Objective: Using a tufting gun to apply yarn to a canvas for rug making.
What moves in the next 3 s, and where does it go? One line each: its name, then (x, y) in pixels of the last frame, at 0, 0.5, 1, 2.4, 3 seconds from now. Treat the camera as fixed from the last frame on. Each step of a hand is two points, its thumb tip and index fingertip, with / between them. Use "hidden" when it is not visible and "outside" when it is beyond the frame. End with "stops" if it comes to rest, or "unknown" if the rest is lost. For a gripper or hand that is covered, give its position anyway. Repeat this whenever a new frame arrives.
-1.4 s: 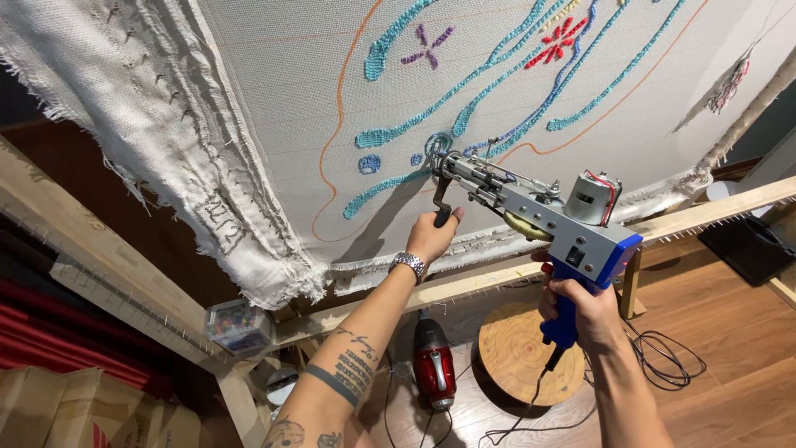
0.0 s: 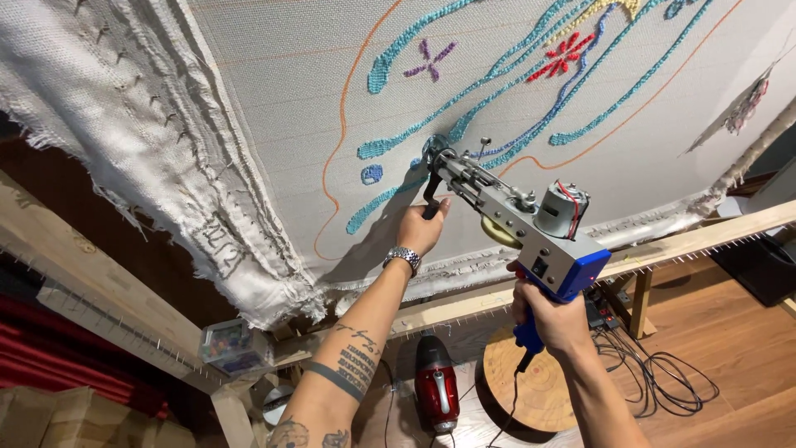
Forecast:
blue and silver tufting gun: (532, 239) (585, 244) (645, 264) (643, 274) (658, 279)
left hand: (449, 207)/(440, 228) (479, 220)/(469, 243) (508, 233)/(496, 233) (445, 221)/(450, 217) (444, 261)/(455, 219)
right hand: (517, 287)/(510, 278) (577, 302)/(572, 298) (647, 331)/(612, 302) (646, 343)/(637, 328) (666, 349)/(636, 326)

